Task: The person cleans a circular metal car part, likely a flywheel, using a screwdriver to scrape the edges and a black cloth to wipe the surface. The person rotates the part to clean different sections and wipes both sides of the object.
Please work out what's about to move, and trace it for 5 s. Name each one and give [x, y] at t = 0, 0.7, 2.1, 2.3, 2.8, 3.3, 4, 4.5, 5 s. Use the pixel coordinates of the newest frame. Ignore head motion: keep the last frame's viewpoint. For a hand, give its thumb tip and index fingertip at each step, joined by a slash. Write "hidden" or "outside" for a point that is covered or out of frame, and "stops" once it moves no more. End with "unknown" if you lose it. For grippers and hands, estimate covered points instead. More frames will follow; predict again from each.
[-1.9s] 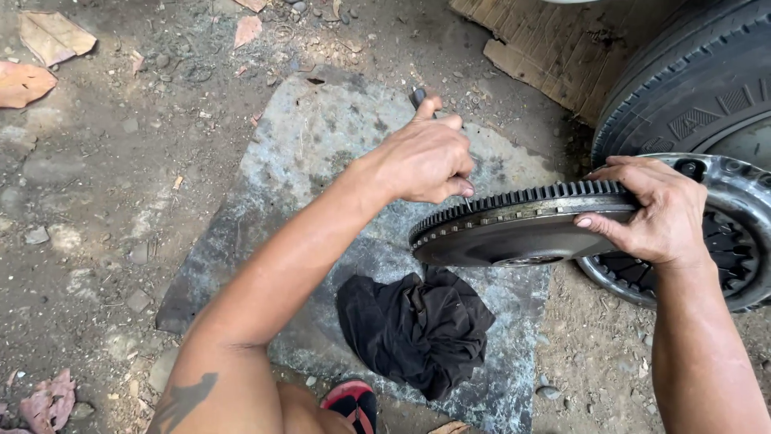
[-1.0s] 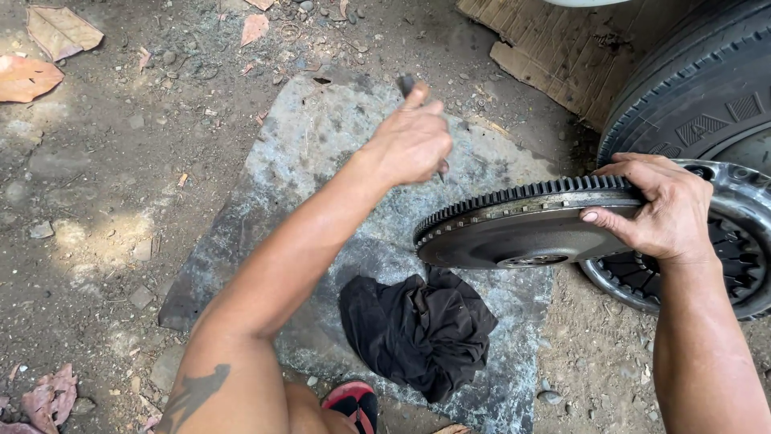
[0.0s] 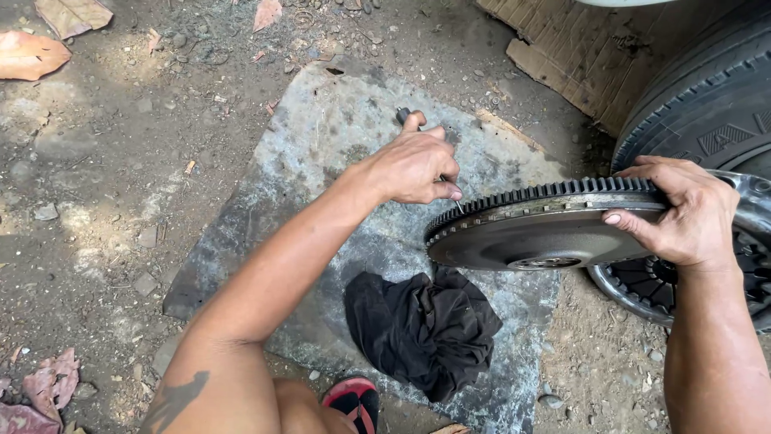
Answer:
black-handled screwdriver: [432, 162] [445, 154] [443, 141] [453, 152] [450, 147] [466, 157] [451, 131] [461, 140] [417, 145]
left hand: [454, 201]/[446, 190] [472, 191]/[459, 186] [475, 179]/[454, 178] [475, 193]/[463, 186] [471, 188]/[462, 180] [497, 199]/[467, 193] [481, 169]/[460, 167] [490, 182]/[474, 178] [439, 175]/[421, 174]

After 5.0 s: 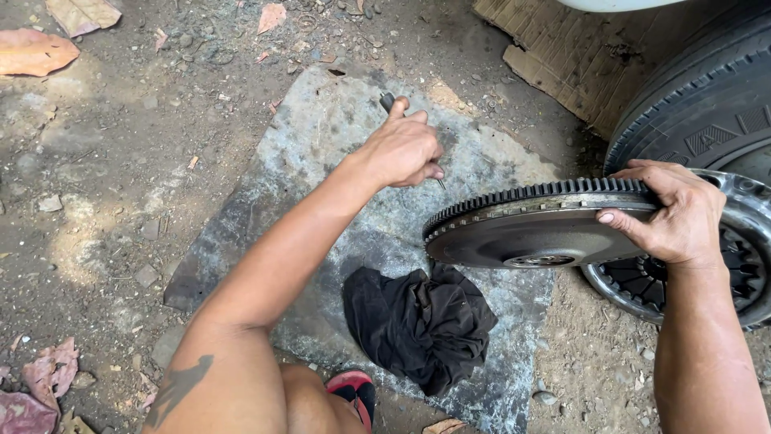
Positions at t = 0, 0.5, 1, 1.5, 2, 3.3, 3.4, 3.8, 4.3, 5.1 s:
toothed metal flywheel: [541, 233] [539, 231] [542, 232] [550, 236] [553, 239] [652, 291] [649, 286] [649, 284] [623, 282] [615, 272]
black-handled screwdriver: [416, 142] [403, 169] [393, 159] [435, 177] hidden [456, 298] stops
black cloth: [419, 325] [419, 325] [419, 325] [419, 325] [419, 325] [543, 230] [537, 214] [508, 232] [524, 241] [452, 270]
left hand: [436, 173]/[419, 172] [430, 201]/[414, 197] [424, 188]/[409, 179] [456, 179]/[431, 190] [329, 253]/[331, 263] [569, 237]/[578, 197] [548, 235]/[561, 197] [555, 241]/[537, 218] [547, 238]/[556, 193] [484, 289]/[481, 279]
right hand: [597, 217]/[625, 178] [602, 212]/[627, 173] [604, 203]/[630, 162] [623, 196]/[626, 175] [585, 197]/[623, 184] [635, 210]/[647, 204] [634, 212]/[642, 203] [629, 233]/[633, 211] [622, 232]/[634, 188] [608, 235]/[631, 197]

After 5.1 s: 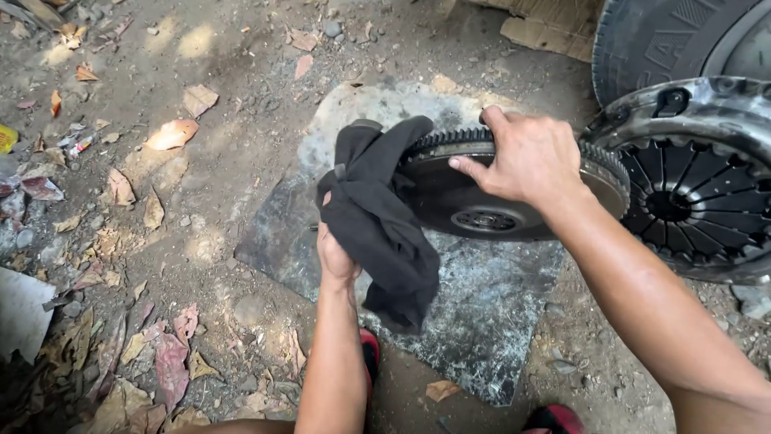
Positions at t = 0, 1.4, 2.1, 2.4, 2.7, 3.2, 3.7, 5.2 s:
toothed metal flywheel: [494, 199] [485, 204] [491, 209] [491, 208] [490, 205] [487, 211] [486, 201] [478, 198]
black cloth: [379, 223] [371, 258] [404, 234] [401, 254] [400, 248] [409, 249] [400, 240] [391, 240]
left hand: [377, 227]/[381, 222] [298, 202]/[310, 207] [398, 141]/[402, 134] [453, 161]/[456, 142] [443, 159]/[441, 146] [467, 148]/[471, 148] [427, 152]/[422, 147] [390, 167]/[396, 162]
right hand: [457, 164]/[492, 128] [450, 167]/[503, 135] [461, 172]/[493, 144] [464, 174]/[492, 139] [462, 176]/[490, 143] [469, 176]/[490, 141] [464, 174]/[495, 140] [478, 168]/[501, 136]

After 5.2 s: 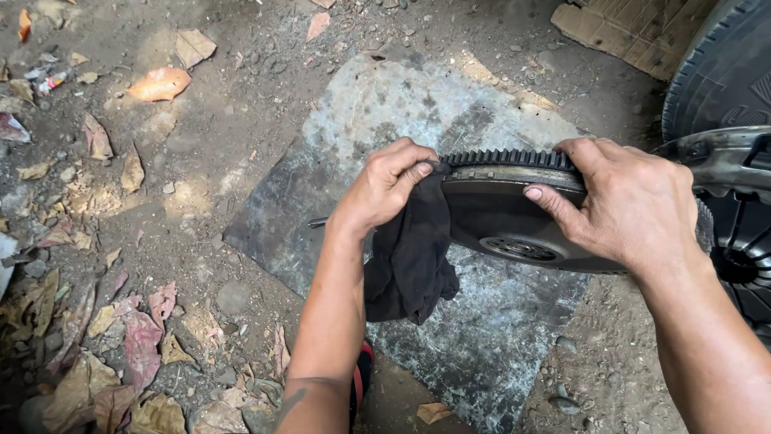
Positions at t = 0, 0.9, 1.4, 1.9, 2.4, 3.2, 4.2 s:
toothed metal flywheel: [530, 223] [522, 210] [533, 214] [569, 233] [561, 203] [557, 211] [551, 207]
black cloth: [412, 251] [406, 249] [413, 258] [446, 262] [467, 259] [460, 266] [439, 260]
left hand: [426, 169]/[435, 164] [401, 175]/[407, 169] [382, 198]/[381, 191] [518, 199]/[510, 205] [593, 249]/[634, 237] [432, 225]/[422, 204] [396, 188]/[381, 188]
right hand: [538, 187]/[574, 150] [528, 178]/[567, 142] [545, 165]/[575, 136] [635, 137]/[595, 97] [612, 121]/[581, 96] [599, 115]/[585, 82] [566, 130]/[572, 85]

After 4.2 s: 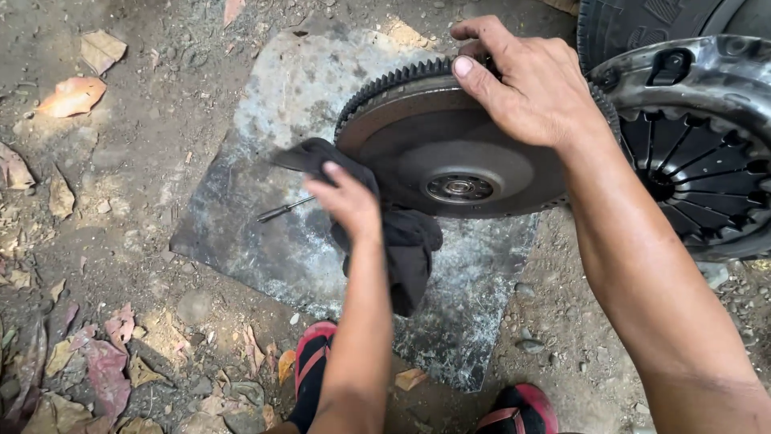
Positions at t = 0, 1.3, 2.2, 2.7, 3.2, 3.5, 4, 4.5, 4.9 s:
toothed metal flywheel: [466, 151] [463, 147] [447, 150] [449, 145] [439, 103] [446, 107] [440, 114] [460, 106] [459, 122]
black cloth: [383, 229] [447, 270] [418, 253] [445, 254] [556, 110] [560, 82] [553, 86] [497, 211] [413, 246]
left hand: [330, 166]/[315, 169] [461, 229]/[454, 234] [478, 133]/[446, 87] [496, 108]/[479, 85] [431, 56]/[408, 38] [431, 58]/[404, 53] [440, 60]/[416, 54] [441, 53]/[401, 50] [465, 79]/[440, 54]
right hand: [462, 70]/[463, 27] [464, 69]/[485, 43] [512, 90]/[532, 66] [496, 222]/[503, 226] [563, 134]/[599, 120] [537, 96]/[578, 80] [466, 113]/[507, 82] [473, 186]/[486, 203] [474, 215]/[466, 217]

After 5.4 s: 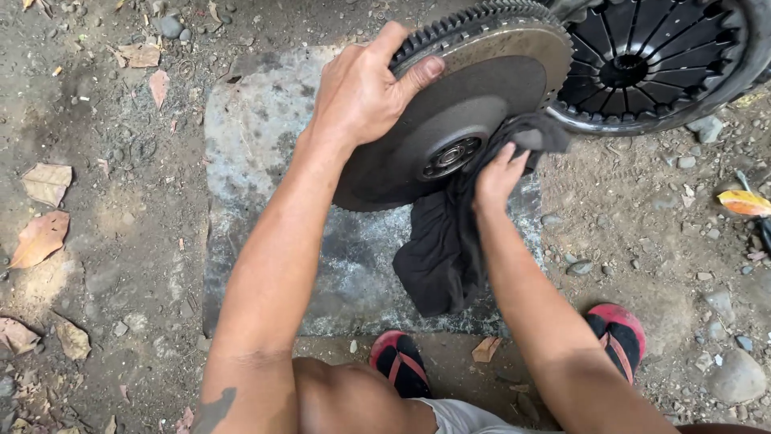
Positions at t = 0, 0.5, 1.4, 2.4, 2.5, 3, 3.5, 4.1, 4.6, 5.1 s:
toothed metal flywheel: [448, 121] [445, 113] [428, 113] [446, 125] [443, 126] [426, 133] [426, 142] [456, 138] [458, 131] [484, 107]
black cloth: [455, 229] [409, 241] [439, 248] [470, 277] [470, 277] [470, 277] [470, 277] [470, 277] [470, 277] [473, 284]
left hand: [439, 67]/[410, 40] [430, 65]/[395, 51] [410, 62]/[383, 57] [419, 81]/[406, 73] [414, 76]/[401, 80] [353, 103]/[359, 107] [390, 99]/[387, 119] [436, 66]/[444, 100] [388, 202]/[380, 174] [414, 244]/[416, 247]
right hand: [512, 146]/[524, 142] [361, 219]/[368, 226] [431, 204]/[452, 193] [592, 19]/outside [524, 33]/[524, 11] [457, 32]/[460, 25] outside/[442, 14] [459, 14]/[461, 31] [471, 26]/[461, 31] [541, 40]/outside

